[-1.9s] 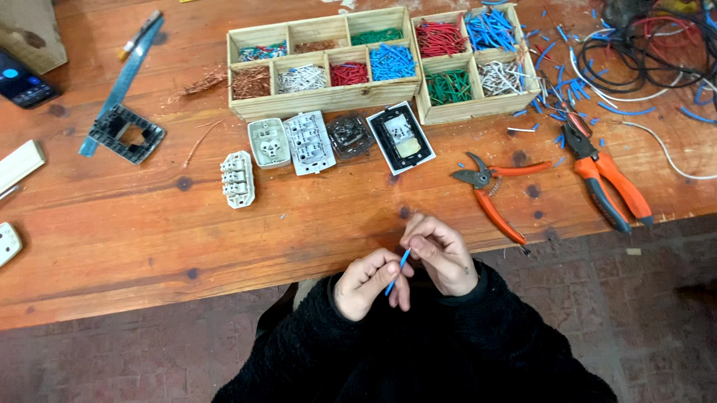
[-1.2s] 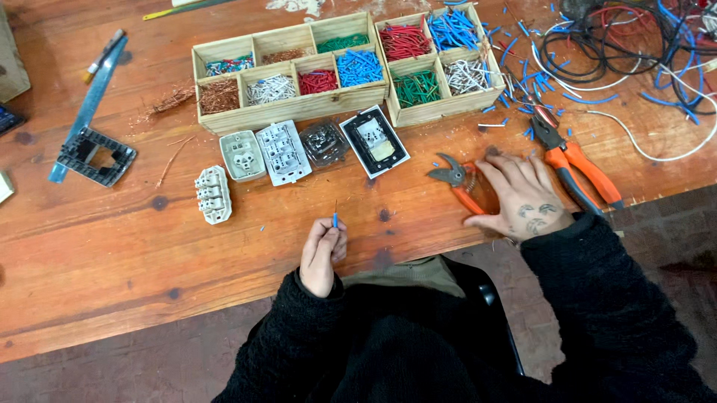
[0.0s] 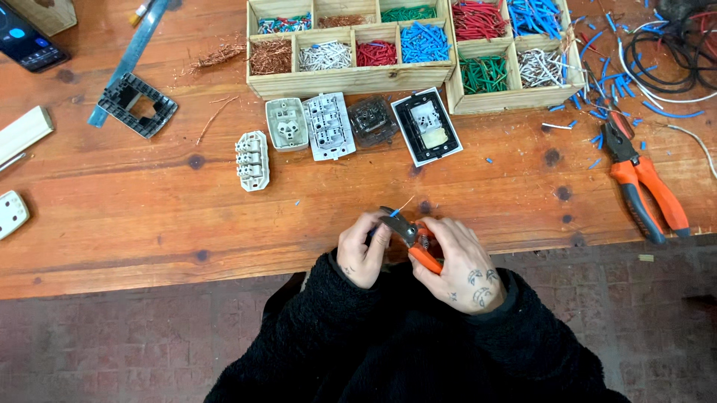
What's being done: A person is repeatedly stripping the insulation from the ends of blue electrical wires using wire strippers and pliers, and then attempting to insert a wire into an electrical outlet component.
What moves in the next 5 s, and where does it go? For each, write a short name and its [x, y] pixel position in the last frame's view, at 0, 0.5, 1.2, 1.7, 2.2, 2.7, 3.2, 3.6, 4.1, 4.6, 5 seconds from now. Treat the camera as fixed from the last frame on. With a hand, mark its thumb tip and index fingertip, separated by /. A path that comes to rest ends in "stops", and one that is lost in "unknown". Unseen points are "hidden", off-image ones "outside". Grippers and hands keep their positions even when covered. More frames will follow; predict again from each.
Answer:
short blue wire: [393, 214] [394, 213] [390, 219] [393, 215] [394, 227] [394, 220] [392, 226] [387, 228] stops
left hand: [388, 220]/[393, 221] [389, 219]/[392, 229] [381, 225]/[392, 234] [387, 226]/[384, 224] [384, 232]/[396, 240] [394, 229]/[393, 232] [385, 234]/[395, 246] [382, 238]/[396, 244] [385, 234]/[399, 243] stops
right hand: [412, 262]/[420, 222] [407, 261]/[419, 220] [408, 261]/[418, 223] [409, 254]/[424, 223] [416, 265]/[422, 230] [415, 258]/[426, 226] [410, 271]/[414, 233] [404, 275]/[404, 243] [404, 272]/[407, 239] [404, 275]/[407, 234] [407, 273]/[408, 231]

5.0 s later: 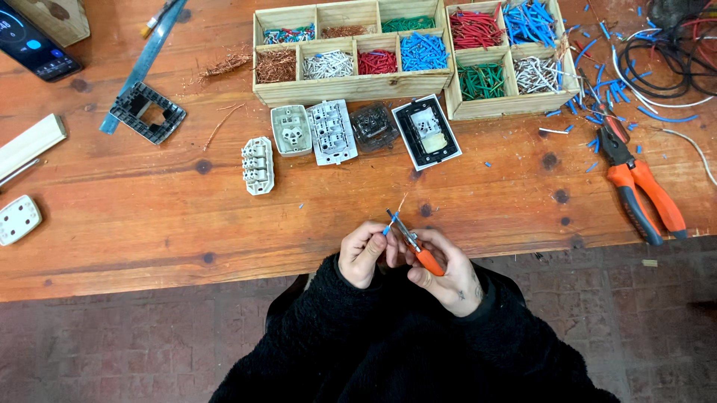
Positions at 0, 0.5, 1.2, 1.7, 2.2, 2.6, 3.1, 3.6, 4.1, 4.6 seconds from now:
short blue wire: [388, 228] [386, 253] [380, 225] [395, 224] [416, 228] [422, 227] [421, 240] [425, 238] [421, 250] [424, 254]
orange-handled pruning shears: [416, 245] [550, 195] [484, 229] [527, 185] [540, 171] stops
left hand: [383, 233]/[398, 243] [386, 246]/[398, 257] [379, 234]/[390, 231] [392, 231]/[404, 225] [418, 235]/[419, 222] [417, 237]/[426, 235] [425, 250]/[426, 238] [414, 248]/[425, 259] [409, 246]/[422, 256] [414, 251]/[430, 269]
right hand: [408, 274]/[409, 234] [536, 199]/[523, 183] [464, 245]/[491, 207] [510, 206]/[543, 172] [425, 230]/[423, 217] [435, 212]/[428, 214] [444, 216]/[438, 217] [447, 216]/[442, 216] [449, 216]/[442, 216] [457, 216]/[449, 214]

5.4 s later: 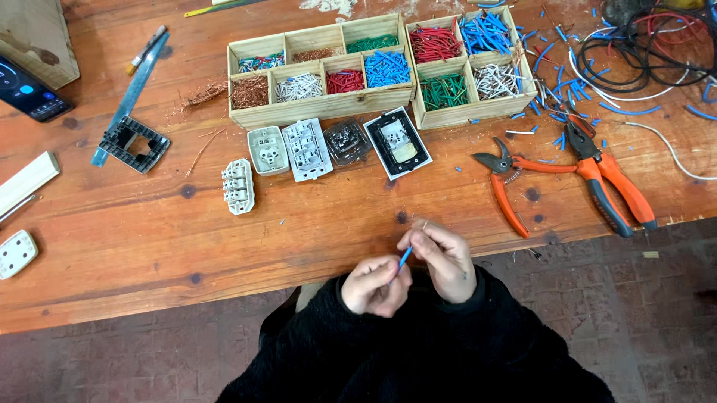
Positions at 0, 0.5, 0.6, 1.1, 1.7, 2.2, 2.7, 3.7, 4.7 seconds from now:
short blue wire: [406, 256] [394, 253] [395, 241] [384, 234] [339, 228] [349, 224] [335, 223] [325, 216] [324, 216]
orange and grey pliers: [597, 168] [597, 168] [597, 168] [597, 168] [597, 168] [601, 175] [526, 244] [383, 268] [362, 274]
left hand: [392, 262]/[411, 279] [386, 261]/[404, 276] [385, 252]/[400, 257] [380, 242]/[375, 228] [328, 226]/[338, 222] [348, 229]/[349, 218] [333, 227]/[343, 217] [322, 216]/[335, 225] [318, 211]/[330, 218]
right hand: [415, 232]/[400, 244] [454, 206]/[430, 208] [418, 227]/[403, 218] [401, 231]/[386, 224] [447, 243]/[435, 222] [594, 198]/[611, 171] [537, 270]/[520, 260] [396, 286]/[386, 277] [361, 298]/[351, 283]

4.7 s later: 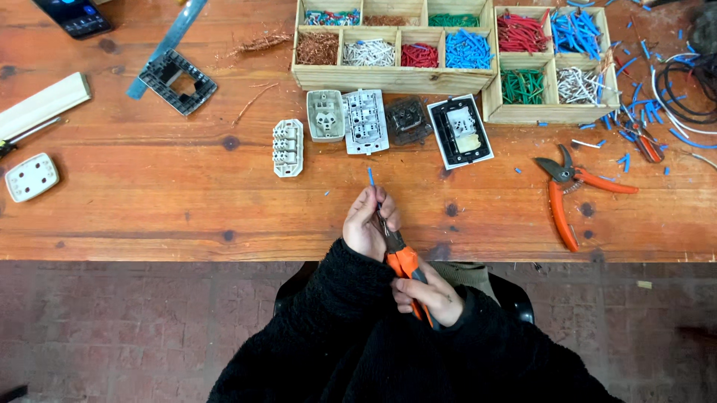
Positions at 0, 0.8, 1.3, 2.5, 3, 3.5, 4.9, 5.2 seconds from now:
orange and grey pliers: [402, 261] [400, 266] [399, 267] [400, 265] [401, 267] [400, 268] [649, 206] [666, 199]
left hand: [370, 188]/[380, 198] [373, 186]/[383, 197] [374, 184]/[383, 196] [367, 182]/[379, 190] [370, 183]/[380, 191] [371, 182]/[381, 191] [360, 181]/[369, 173] [361, 181]/[367, 176]
right hand: [395, 284]/[386, 267] [394, 292]/[384, 266] [392, 294]/[384, 269] [394, 296]/[388, 278] [395, 296]/[389, 278] [396, 300]/[387, 276] [625, 244]/[660, 197] [637, 223]/[656, 201]

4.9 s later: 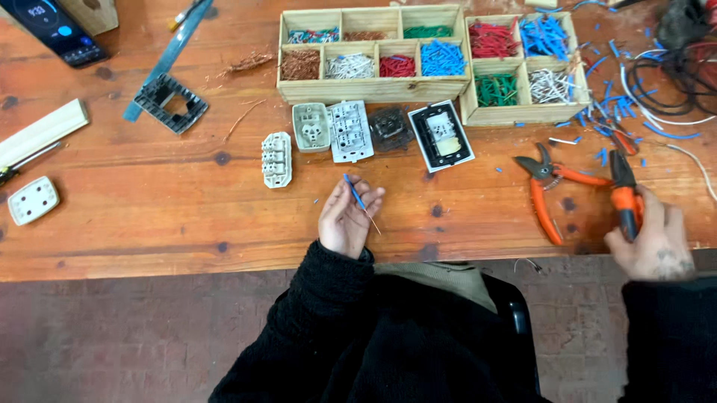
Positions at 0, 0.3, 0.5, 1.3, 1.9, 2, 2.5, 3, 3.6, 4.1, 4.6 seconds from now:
short blue wire: [360, 201] [361, 205] [362, 205] [372, 214] [379, 214] [377, 214] [377, 212] [386, 218] [395, 212] [387, 215] [377, 212]
orange and grey pliers: [626, 198] [639, 190] stops
left hand: [347, 189]/[356, 181] [348, 189]/[354, 184] [349, 191]/[357, 185] [362, 199]/[358, 198] [360, 199]/[371, 194] [358, 198]/[364, 196] [354, 200]/[370, 192] [372, 203]/[378, 196] [400, 213]/[406, 207] [402, 220]/[402, 224] [387, 208]/[377, 223]
right hand: [610, 237]/[638, 189] [617, 215]/[633, 192] [432, 229]/[401, 227] [387, 230]/[402, 253] [401, 232]/[411, 256] [402, 233]/[410, 256] [408, 234]/[415, 256] [428, 213]/[392, 228] [406, 223]/[394, 225] [402, 226]/[402, 250] [385, 231]/[397, 250]

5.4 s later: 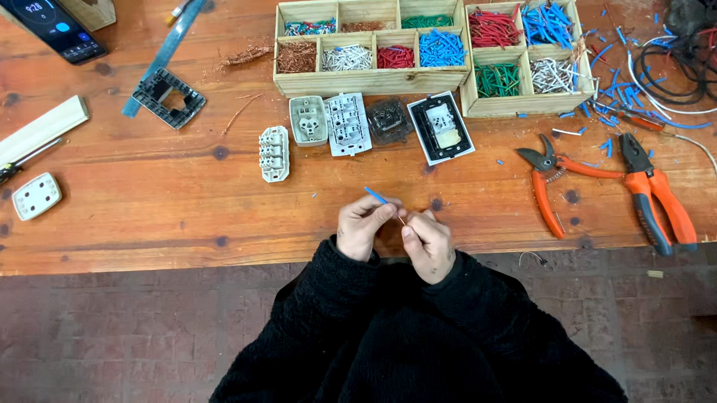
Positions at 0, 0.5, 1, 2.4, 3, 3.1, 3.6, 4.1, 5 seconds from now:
short blue wire: [385, 204] [373, 200] [356, 196] [378, 206] [371, 203] [373, 204] [376, 203] [379, 203] [359, 198]
orange and grey pliers: [646, 182] [646, 182] [646, 182] [420, 250] [413, 249] [414, 249] [410, 251] [407, 249] [387, 250]
left hand: [395, 205]/[398, 203] [378, 192]/[372, 206] [353, 184]/[350, 197] [369, 196]/[386, 207] [364, 194]/[375, 208] [364, 193]/[376, 208] [366, 192]/[381, 209] [372, 199]/[400, 212] [352, 189]/[368, 202]
right hand: [407, 226]/[412, 246] [399, 230]/[411, 250] [432, 238]/[430, 239] [438, 285]/[421, 256] [431, 288]/[413, 254] [432, 288]/[415, 262] [426, 290]/[421, 284] [414, 277]/[419, 267] [392, 279]/[391, 269]

